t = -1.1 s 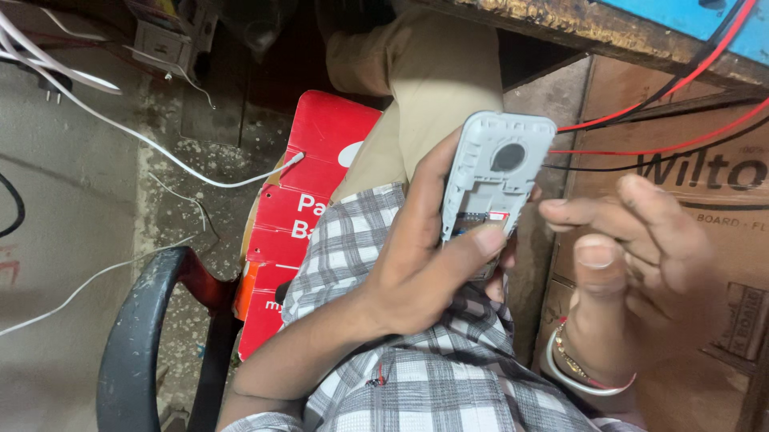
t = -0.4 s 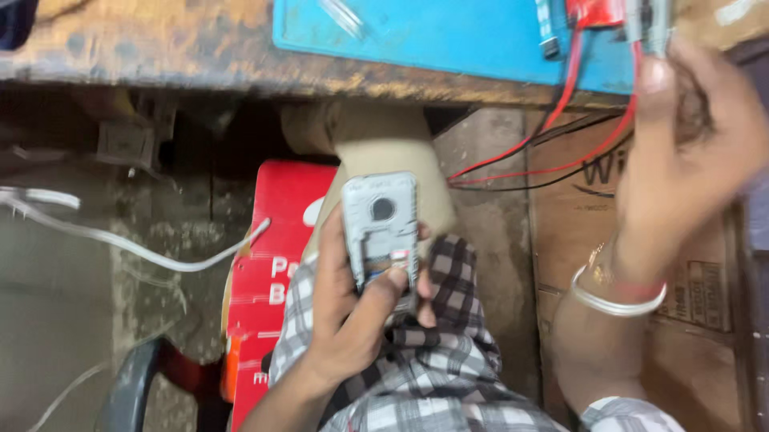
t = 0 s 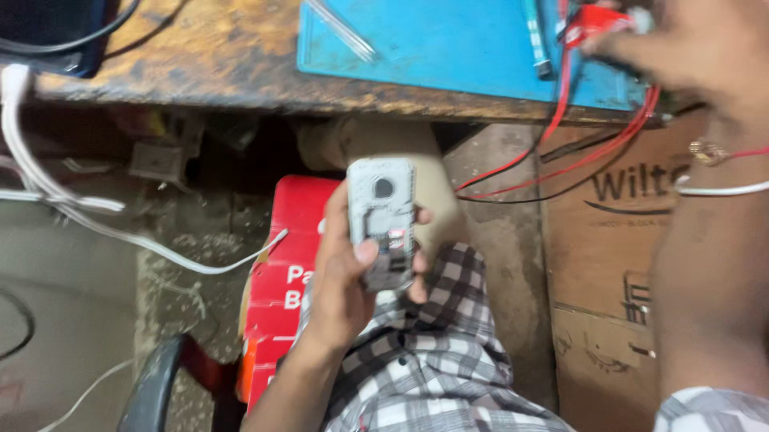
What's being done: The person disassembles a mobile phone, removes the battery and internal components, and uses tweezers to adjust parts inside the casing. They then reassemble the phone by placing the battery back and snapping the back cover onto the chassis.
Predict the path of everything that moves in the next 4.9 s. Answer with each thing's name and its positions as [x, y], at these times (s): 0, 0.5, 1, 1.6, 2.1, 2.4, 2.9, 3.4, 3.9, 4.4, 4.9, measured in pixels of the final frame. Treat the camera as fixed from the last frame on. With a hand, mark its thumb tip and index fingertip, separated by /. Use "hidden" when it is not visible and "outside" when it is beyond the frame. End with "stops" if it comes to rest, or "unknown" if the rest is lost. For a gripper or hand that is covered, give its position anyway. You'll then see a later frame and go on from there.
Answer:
small grey-white mobile phone: [382, 223] [390, 223] [402, 233] [393, 234] [388, 238] [389, 239] [391, 242] [384, 234] [530, 226] hidden outside
red phone battery: [598, 25] [555, 179] [441, 259] [383, 270] [381, 269] [381, 273] [377, 288] [389, 266] [403, 195] hidden outside
left hand: [373, 243]/[373, 173] [350, 228]/[387, 160] [349, 232]/[400, 176] [361, 228]/[389, 169] [342, 230]/[387, 175] [341, 231]/[386, 176] [344, 239]/[388, 185] [367, 232]/[392, 191] [511, 255]/[516, 144] unknown
right hand: [592, 44]/[601, 6] [564, 182]/[585, 160] [439, 261]/[442, 220] [400, 276]/[392, 228] [409, 267]/[385, 227] [406, 270]/[388, 236] [399, 280]/[381, 245] [404, 268]/[414, 218] [569, 261]/[522, 138] unknown

